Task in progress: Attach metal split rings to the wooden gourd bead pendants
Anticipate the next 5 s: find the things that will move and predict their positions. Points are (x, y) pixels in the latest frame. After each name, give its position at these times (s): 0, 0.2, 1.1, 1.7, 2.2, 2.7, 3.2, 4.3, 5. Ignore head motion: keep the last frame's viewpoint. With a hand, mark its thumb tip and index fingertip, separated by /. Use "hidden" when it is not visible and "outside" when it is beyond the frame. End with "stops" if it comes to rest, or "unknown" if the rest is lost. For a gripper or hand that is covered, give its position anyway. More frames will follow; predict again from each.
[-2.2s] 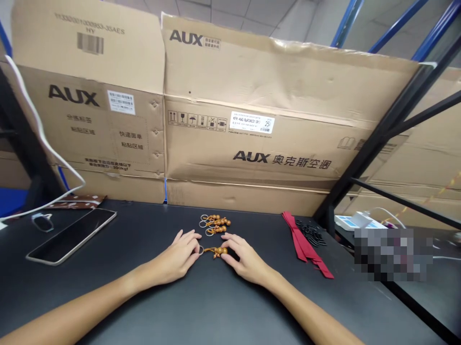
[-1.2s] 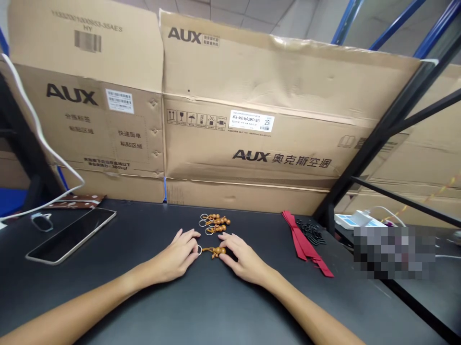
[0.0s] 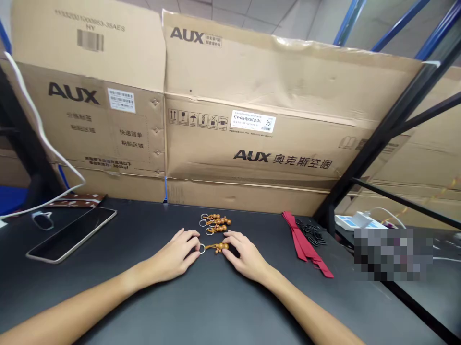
wooden gourd bead pendant: (220, 247) (221, 236) (218, 233) (218, 233) (218, 233) (218, 233) (218, 233) (219, 242) (220, 248)
metal split ring: (201, 248) (204, 236) (202, 232) (202, 232) (202, 232) (202, 232) (202, 232) (205, 245) (208, 250)
left hand: (199, 251)/(200, 254) (200, 248)/(205, 237) (201, 260)/(199, 233) (199, 258)/(199, 232) unknown
right hand: (225, 249)/(222, 244) (229, 239)/(226, 229) (221, 255)/(228, 231) unknown

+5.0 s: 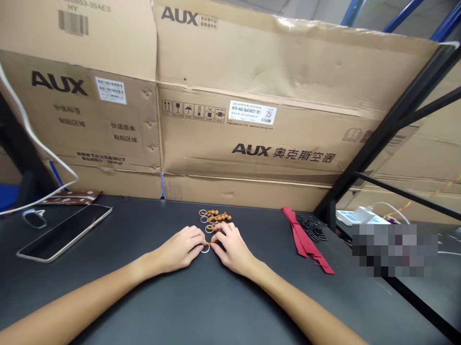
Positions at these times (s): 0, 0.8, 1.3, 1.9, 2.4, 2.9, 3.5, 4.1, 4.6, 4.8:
wooden gourd bead pendant: (218, 245) (220, 249) (219, 248) (218, 249) (219, 248) (218, 244) (218, 245) (218, 244) (229, 237) (233, 233)
metal split ring: (205, 247) (205, 243) (204, 247) (204, 246) (204, 247) (204, 245) (204, 247) (203, 245) (197, 234) (191, 231)
left hand: (203, 245)/(208, 250) (202, 245)/(204, 252) (204, 250)/(204, 252) (203, 248)/(203, 253) (204, 250)/(204, 254) (203, 248)/(203, 254) (205, 253)/(204, 256) (203, 248)/(203, 254) (198, 236)/(197, 239) (195, 234)/(195, 232)
right hand: (213, 244)/(212, 245) (211, 247)/(212, 252) (211, 246)/(212, 253) (210, 245)/(211, 251) (211, 246)/(211, 251) (215, 240)/(216, 246) (214, 243)/(214, 248) (215, 241)/(215, 246) (227, 234)/(226, 237) (231, 230)/(229, 233)

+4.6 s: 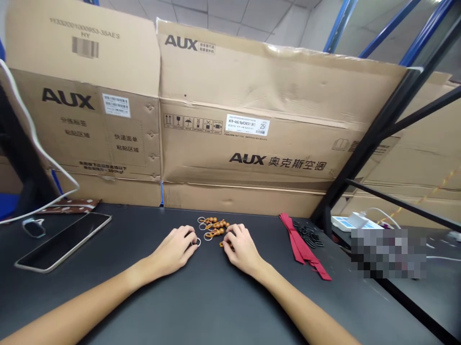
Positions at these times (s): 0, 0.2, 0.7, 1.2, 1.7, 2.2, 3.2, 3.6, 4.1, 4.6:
wooden gourd bead pendant: (228, 244) (232, 240) (236, 240) (241, 239) stops
wooden gourd bead pendant: (218, 232) (218, 232) (219, 243) (215, 253) (216, 253) (216, 256) (215, 253) (216, 252) (218, 248) (221, 250)
metal split ring: (207, 236) (207, 236) (211, 247) (203, 251) (205, 253) (203, 256) (203, 252) (203, 252) (202, 253) (200, 247)
left hand: (197, 244)/(196, 246) (194, 241)/(194, 240) (202, 262)/(211, 252) (202, 257)/(204, 258) (202, 254)/(206, 258) (202, 256)/(201, 261) (200, 254)/(202, 260) (200, 254)/(202, 260) (201, 255)/(202, 261) (198, 249)/(198, 254)
right hand: (226, 241)/(225, 244) (230, 237)/(228, 240) (220, 247)/(214, 242) (211, 255)/(209, 256) (213, 252)/(212, 253) (211, 255)/(210, 257) (212, 252)/(211, 255) (211, 252)/(211, 254) (216, 247)/(215, 251) (222, 252)/(219, 251)

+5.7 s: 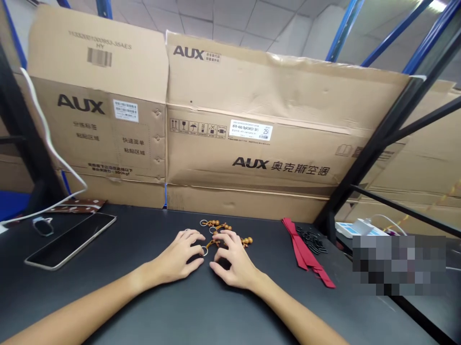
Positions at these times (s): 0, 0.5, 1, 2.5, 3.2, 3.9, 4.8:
wooden gourd bead pendant: (218, 242) (216, 249) (218, 256) (222, 251) (232, 245) hidden (240, 237)
metal split ring: (204, 250) (205, 260) (204, 255) (206, 258) (193, 238) hidden hidden
wooden gourd pendant with ring: (223, 227) (223, 227) (223, 227) (223, 227) (223, 227) (217, 235) (213, 250)
left hand: (201, 258)/(204, 257) (195, 256)/(202, 264) (202, 258)/(203, 264) (202, 259)/(204, 265) (193, 239)/(192, 244) (198, 246)/(200, 244) (200, 255)/(202, 258)
right hand: (213, 264)/(216, 262) (214, 257)/(213, 257) (213, 256)/(213, 259) (219, 249)/(217, 253) (229, 243)/(226, 243) (212, 256)/(209, 242) (213, 255)/(213, 255)

